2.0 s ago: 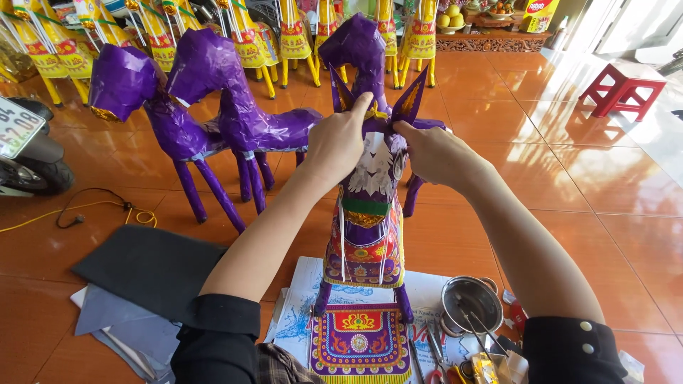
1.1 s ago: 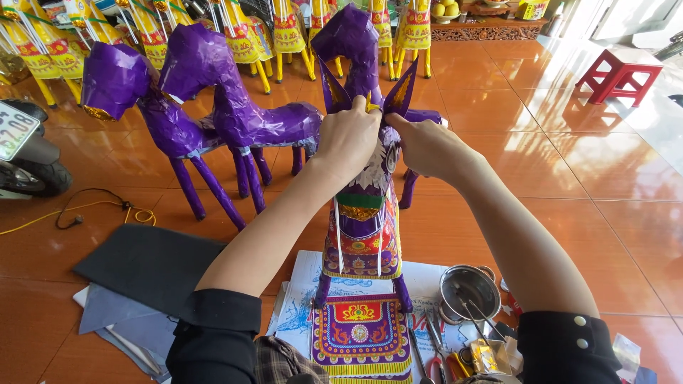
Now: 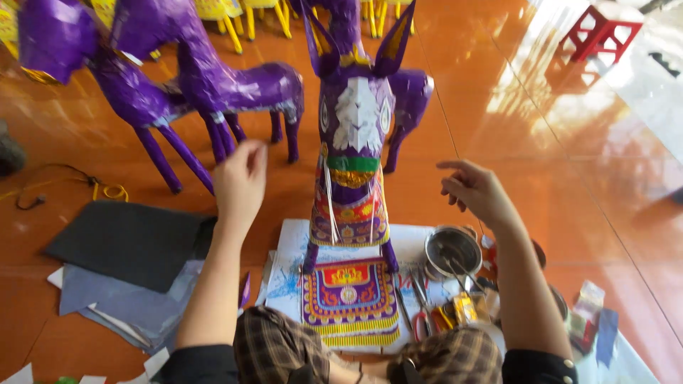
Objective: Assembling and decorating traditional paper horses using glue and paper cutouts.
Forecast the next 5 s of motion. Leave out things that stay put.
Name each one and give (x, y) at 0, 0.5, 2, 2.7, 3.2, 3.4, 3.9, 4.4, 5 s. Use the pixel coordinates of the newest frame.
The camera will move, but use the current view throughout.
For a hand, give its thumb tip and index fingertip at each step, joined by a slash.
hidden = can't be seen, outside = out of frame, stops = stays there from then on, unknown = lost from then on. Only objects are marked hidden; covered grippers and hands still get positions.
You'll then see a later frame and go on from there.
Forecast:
pale yellow-green paper flower: hidden hidden hidden hidden hidden hidden (560, 363) (571, 350) (359, 344)
bright yellow-green paper flower: hidden hidden hidden hidden hidden hidden hidden (570, 351) (358, 346)
left hand: (264, 150)/(266, 148) (317, 327)/(322, 325) (355, 359)/(356, 362) (348, 363)/(348, 364) (347, 362)/(348, 364) (349, 362)/(349, 364) (352, 360)/(352, 364) (356, 359)/(357, 363) (360, 352)/(357, 334)
right hand: (450, 184)/(439, 165) (374, 340)/(375, 343) (501, 337)/(498, 333) (572, 382)/(576, 368) (557, 365)/(567, 378) (556, 366)/(566, 372) (553, 365)/(563, 373) (565, 350)/(568, 346) (360, 349)/(362, 354)

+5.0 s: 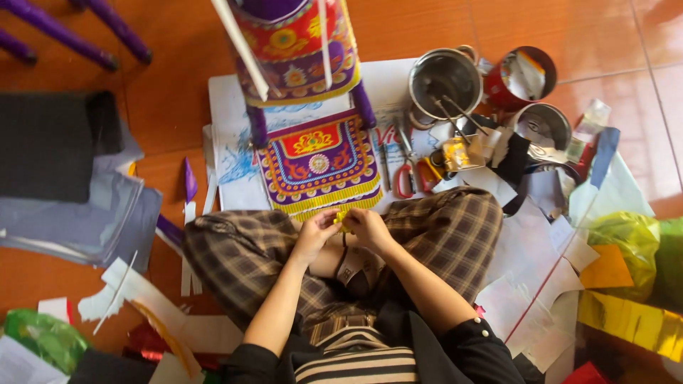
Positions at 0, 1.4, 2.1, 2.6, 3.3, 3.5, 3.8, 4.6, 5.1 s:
pale yellow-green paper flower: (341, 217) (345, 215) (341, 207) (335, 206) (329, 204) (325, 203) (320, 200) (312, 197) (313, 196)
thin glue applicator stick: (452, 122) (452, 122) (452, 122) (442, 104) (419, 113) (418, 111) (415, 125) (339, 217) (340, 216)
left hand: (344, 225)/(338, 207) (339, 216)/(338, 206) (340, 209)/(337, 204) (332, 208)/(334, 202) (327, 206)/(330, 200) (323, 207)/(327, 199) (317, 202)/(318, 200) (307, 198)/(307, 197) (306, 199)/(306, 197)
right hand: (344, 220)/(347, 225) (349, 202)/(356, 209) (344, 215)/(342, 214) (452, 128)/(446, 128) (426, 143)/(415, 141) (427, 141)/(417, 139) (420, 165)/(422, 161) (365, 235)/(356, 227) (366, 233)/(358, 226)

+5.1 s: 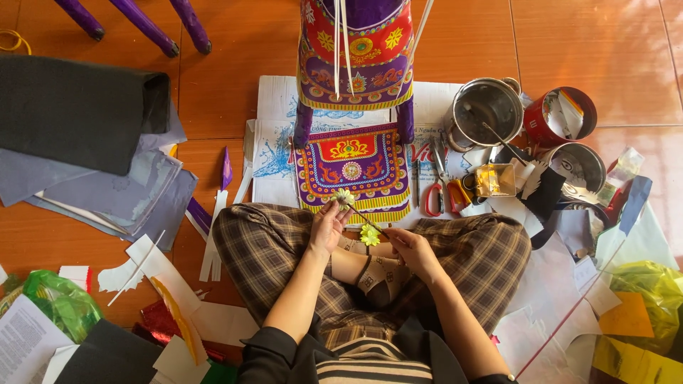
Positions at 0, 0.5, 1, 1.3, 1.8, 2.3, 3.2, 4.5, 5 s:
pale yellow-green paper flower: (344, 197) (346, 199) (351, 202) (353, 202) (348, 203) (346, 201) (347, 204) (360, 214) (359, 217)
thin glue applicator stick: (367, 221) (434, 176) (469, 142) stops
left hand: (337, 200)/(337, 197) (339, 200)/(340, 196) (345, 205)/(350, 199) (346, 205)/(351, 201) (341, 205)/(347, 202) (339, 204)/(343, 202) (342, 207)/(345, 204) (356, 214)/(360, 212) (362, 222)/(363, 215)
right hand: (393, 240)/(385, 233) (441, 200)/(436, 192) (488, 141)/(475, 141) (527, 194)/(523, 195) (580, 228)/(581, 216) (579, 223)/(576, 220) (579, 228)/(577, 228) (360, 224)/(364, 221) (363, 221)/(372, 222)

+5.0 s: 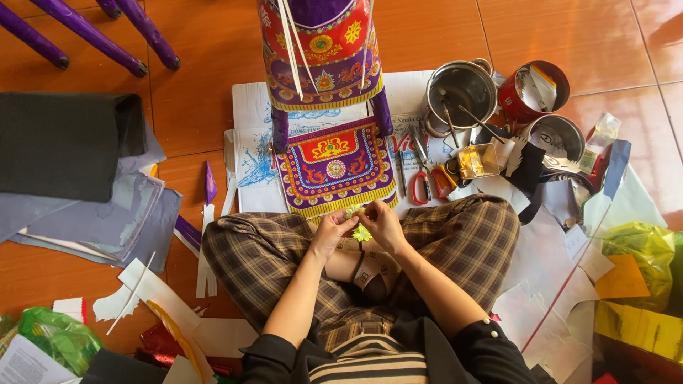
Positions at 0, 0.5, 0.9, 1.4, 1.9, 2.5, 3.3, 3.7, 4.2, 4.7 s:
pale yellow-green paper flower: (353, 211) (354, 212) (355, 212) (356, 212) (353, 211) (350, 208) (347, 206) (344, 203) (337, 199) (341, 198)
thin glue applicator stick: (450, 126) (450, 126) (450, 126) (450, 126) (450, 126) (455, 110) (439, 109) (449, 96) (367, 218) (366, 221)
left hand: (357, 215)/(357, 209) (358, 217)/(357, 212) (359, 216)/(357, 213) (363, 217)/(355, 209) (350, 213)/(344, 204) (346, 209)/(345, 204) (343, 209)/(345, 206) (341, 205)/(342, 199) (334, 201)/(333, 196) (334, 201)/(336, 196)
right hand: (358, 214)/(367, 215) (354, 220)/(356, 213) (362, 207)/(361, 211) (359, 216)/(364, 214) (364, 219)/(360, 211) (465, 150)/(458, 127) (443, 139)/(438, 130) (451, 134)/(445, 124) (402, 242)/(390, 227) (398, 238)/(387, 232)

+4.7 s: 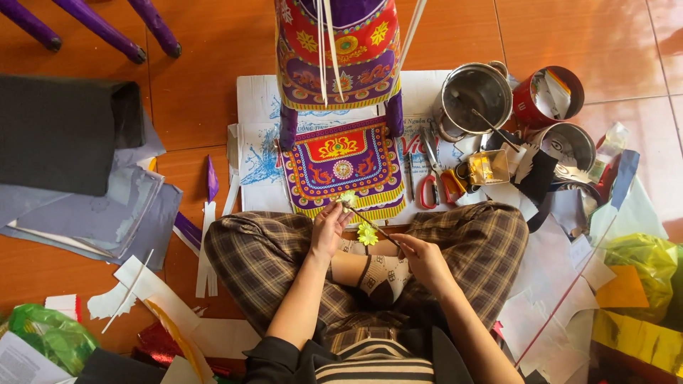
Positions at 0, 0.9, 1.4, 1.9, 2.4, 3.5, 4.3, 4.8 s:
pale yellow-green paper flower: (347, 199) (351, 202) (357, 204) (352, 203) (376, 194) hidden hidden hidden
thin glue applicator stick: (372, 225) (471, 113) (481, 119) (481, 119) (481, 119) hidden hidden hidden
left hand: (339, 203)/(341, 198) (343, 204)/(345, 202) (348, 204)/(352, 203) (343, 205)/(345, 202) (359, 186)/(361, 186) outside unknown
right hand: (405, 244)/(394, 237) (483, 152)/(482, 135) (367, 224)/(353, 200) (383, 219)/(361, 200) (390, 191)/(375, 185) outside unknown

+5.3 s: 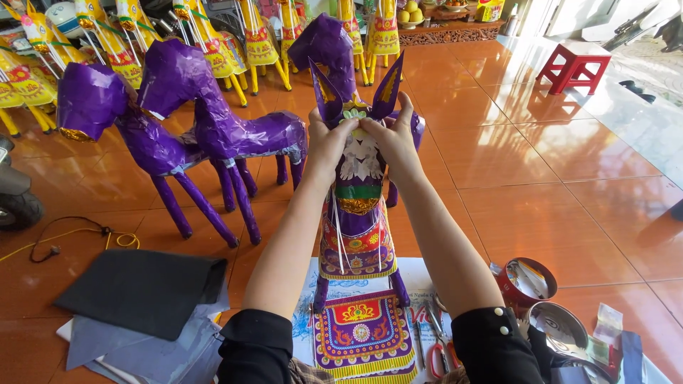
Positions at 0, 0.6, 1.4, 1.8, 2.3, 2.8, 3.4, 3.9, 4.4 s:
left hand: (358, 120)/(329, 108) (340, 122)/(309, 110) (357, 102)/(364, 94) (354, 103)/(366, 89) (345, 119)/(372, 78) (352, 125)/(379, 77) (343, 115)/(370, 72) (339, 119)/(360, 107) (315, 142)/(350, 127)
right hand: (360, 119)/(401, 93) (399, 124)/(421, 103) (384, 121)/(359, 113) (391, 116)/(364, 100) (386, 124)/(359, 114) (384, 122)/(367, 126) (387, 116)/(362, 107) (389, 123)/(357, 113) (401, 139)/(372, 123)

